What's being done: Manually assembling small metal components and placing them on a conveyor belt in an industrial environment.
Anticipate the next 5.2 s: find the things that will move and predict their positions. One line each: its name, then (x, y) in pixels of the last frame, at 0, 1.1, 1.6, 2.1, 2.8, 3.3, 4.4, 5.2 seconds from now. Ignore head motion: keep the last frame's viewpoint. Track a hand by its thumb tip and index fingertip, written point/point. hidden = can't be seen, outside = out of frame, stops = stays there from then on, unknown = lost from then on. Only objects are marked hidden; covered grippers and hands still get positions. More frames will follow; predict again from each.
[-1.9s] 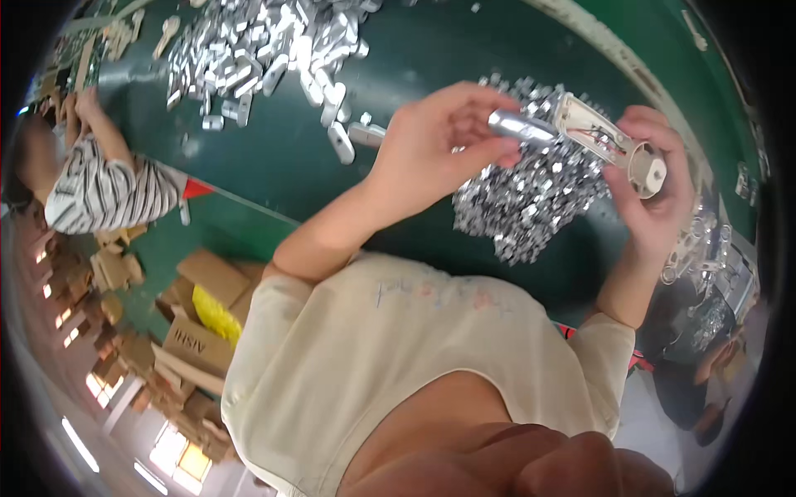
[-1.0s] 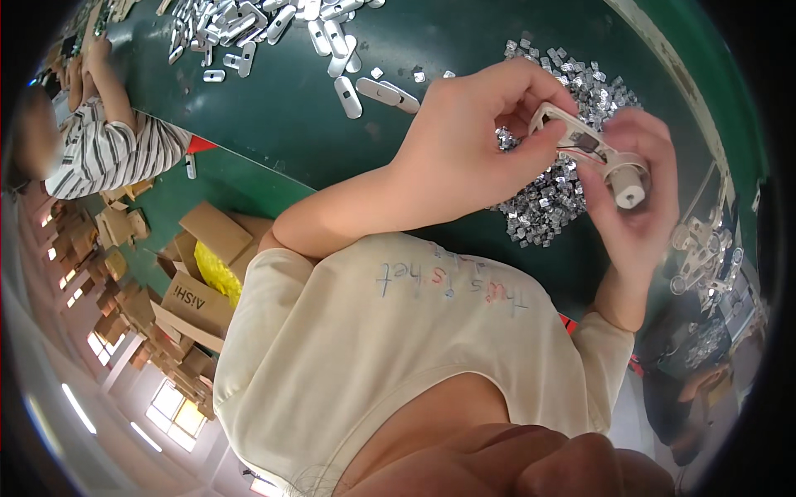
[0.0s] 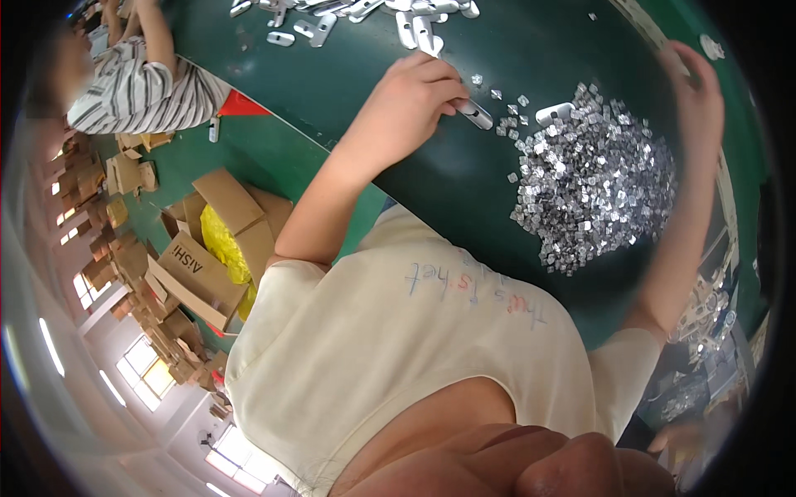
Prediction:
white plastic housing: hidden hidden hidden hidden (753, 195) (738, 205) (629, 204) (620, 202)
oblong silver cover plate: (473, 109) (605, 145) (630, 185) (603, 132) (596, 138) (611, 153) hidden hidden
small square silver button: hidden (637, 195) hidden hidden hidden (608, 153) hidden hidden
left hand: (451, 100)/(460, 90) (587, 155)/(597, 125) (604, 187)/(625, 162) (579, 138)/(587, 107) (575, 143)/(583, 120) (591, 163)/(604, 132) (585, 197)/(613, 168) (588, 172)/(598, 157)
right hand: (663, 53)/(669, 45) (635, 206)/(642, 172) (629, 197)/(652, 178) (668, 108)/(681, 87) unknown

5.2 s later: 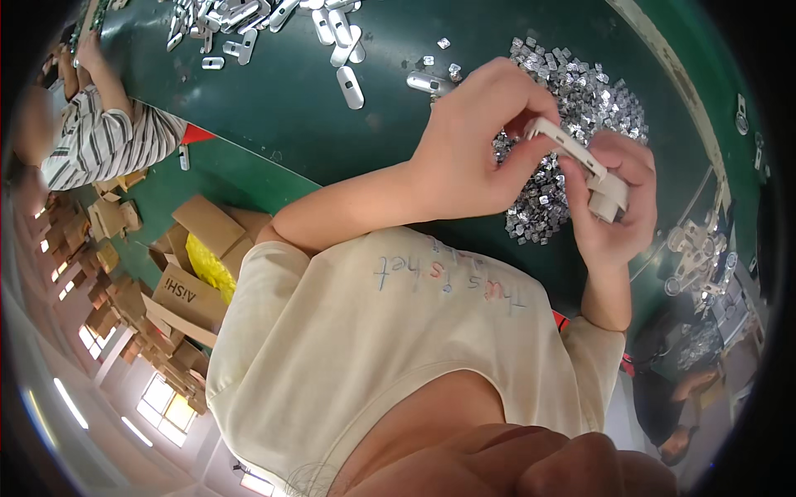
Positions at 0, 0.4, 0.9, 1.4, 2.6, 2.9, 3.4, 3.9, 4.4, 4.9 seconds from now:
white plastic housing: (582, 162) outside hidden hidden hidden hidden hidden hidden hidden hidden
white plastic housing: hidden hidden hidden hidden hidden hidden hidden hidden (665, 107) (628, 177)
oblong silver cover plate: (498, 74) (498, 74) (502, 65) (507, 57) (571, 120) (568, 138) (569, 118) (516, 96) (557, 96) (572, 137)
small square silver button: hidden hidden hidden hidden (578, 122) (578, 142) (577, 122) (519, 98) (566, 98) hidden
left hand: (539, 135)/(547, 116) (382, 48)/(371, 21) (493, 79)/(494, 62) (501, 60)/(501, 45) (550, 137)/(561, 94) (541, 144)/(563, 111) (549, 133)/(567, 100) (498, 108)/(501, 75) (537, 113)/(548, 69) (543, 150)/(567, 108)
right hand: (561, 164)/(597, 150) outside/(661, 3) (536, 104)/(532, 83) (573, 109)/(566, 90) (619, 162)/(620, 143) (592, 160)/(602, 142) (633, 120)/(629, 77) unknown

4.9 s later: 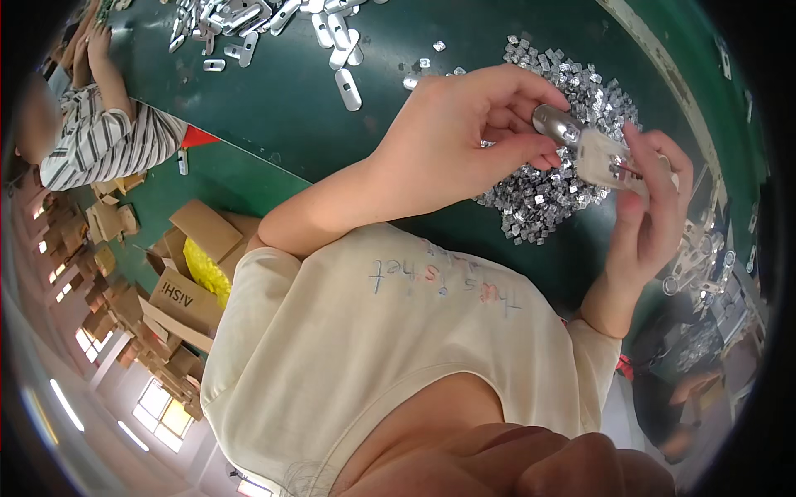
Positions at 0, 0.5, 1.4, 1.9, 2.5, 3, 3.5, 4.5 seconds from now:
white plastic housing: (618, 165) (589, 152) (562, 114) outside outside hidden hidden hidden
oblong silver cover plate: (348, 89) (348, 89) (348, 89) (368, 70) (426, 67) (511, 100) (513, 114) (505, 84)
small square silver button: hidden hidden hidden hidden (498, 81) (560, 120) (532, 123) hidden
left hand: (532, 142)/(554, 101) (549, 158)/(560, 114) (522, 103)/(518, 72) (383, 81)/(364, 68) (413, 75)/(434, 51) (495, 114)/(514, 90) (511, 138)/(523, 97) (497, 104)/(494, 79)
right hand: (614, 188)/(623, 131) (579, 169)/(598, 127) (549, 125)/(574, 108) outside (506, 92)/(490, 54) (564, 131)/(573, 111) (554, 146)/(548, 133) unknown

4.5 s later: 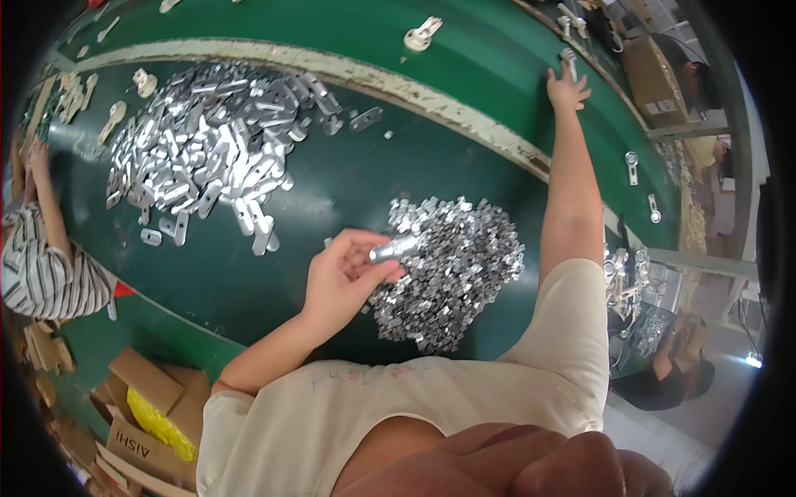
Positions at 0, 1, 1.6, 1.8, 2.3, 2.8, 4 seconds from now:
white plastic housing: (570, 63) (549, 123) (452, 301) (460, 309) (454, 294) (506, 120) hidden
oblong silver cover plate: (394, 248) (410, 268) hidden hidden hidden hidden hidden
oblong silver cover plate: (330, 263) (330, 263) (330, 263) (330, 263) (330, 263) hidden (426, 254)
left hand: (390, 264)/(385, 243) (396, 277)/(399, 251) (414, 312)/(435, 281) (423, 321)/(440, 285) (414, 293)/(417, 273) (349, 236)/(311, 209) (420, 249)/(424, 236)
right hand: (547, 70)/(563, 62) (542, 132)/(553, 126) (460, 318)/(475, 289) (460, 321)/(475, 293) (443, 305)/(457, 280) (496, 127)/(509, 119) (470, 255)/(463, 238)

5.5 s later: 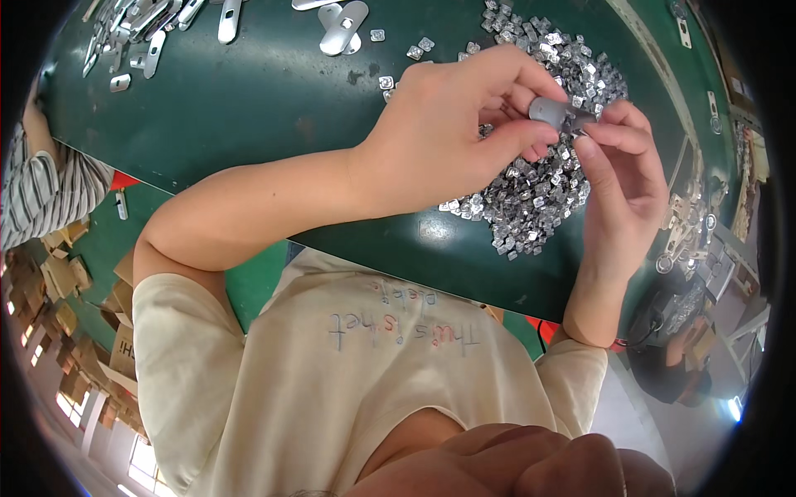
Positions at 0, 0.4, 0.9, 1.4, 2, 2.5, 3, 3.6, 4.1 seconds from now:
white plastic housing: hidden hidden hidden hidden hidden (700, 65) (685, 37) (610, 183) (587, 196)
oblong silver cover plate: (562, 117) (573, 123) (578, 123) (562, 146) (565, 156) (559, 123) (543, 117) (571, 153) hidden
small square silver button: (573, 127) (579, 128) (572, 120) hidden hidden (551, 127) (528, 119) hidden hidden
left hand: (545, 131)/(546, 100) (555, 139)/(559, 106) (552, 138)/(563, 98) (546, 164)/(559, 129) (545, 167)/(555, 137) (528, 142)/(539, 102) (501, 122)/(518, 92) (537, 172)/(567, 126) (564, 200)/(579, 164)
right hand: (577, 148)/(599, 114) (601, 145)/(587, 104) (583, 147)/(604, 112) (575, 169)/(582, 147) (595, 171)/(604, 155) (675, 81)/(686, 83) (669, 34)/(680, 42) (594, 195)/(633, 163) (576, 206)/(606, 180)

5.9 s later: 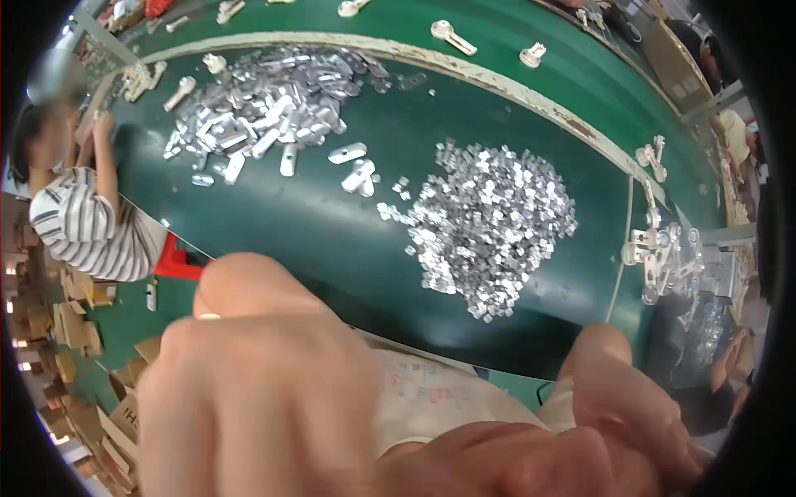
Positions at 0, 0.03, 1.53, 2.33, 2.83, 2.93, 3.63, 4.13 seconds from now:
white plastic housing: hidden hidden hidden hidden (617, 133) (620, 115) (498, 204) (494, 208)
oblong silver cover plate: (347, 153) (347, 153) (484, 206) (487, 218) (465, 209) (461, 201) hidden hidden
small square silver button: hidden hidden (524, 217) (492, 222) (468, 206) (464, 199) hidden hidden
left hand: outside outside (471, 202)/(477, 191) (471, 228)/(478, 209) (458, 219)/(462, 195) (454, 212)/(455, 188) (465, 219)/(475, 190) (461, 206)/(462, 191)
right hand: (639, 318)/(598, 318) (640, 327)/(600, 328) (524, 226)/(524, 192) (504, 245)/(495, 225) (615, 146)/(626, 134) (619, 126)/(628, 121) (512, 221)/(510, 187) (489, 225)/(497, 200)

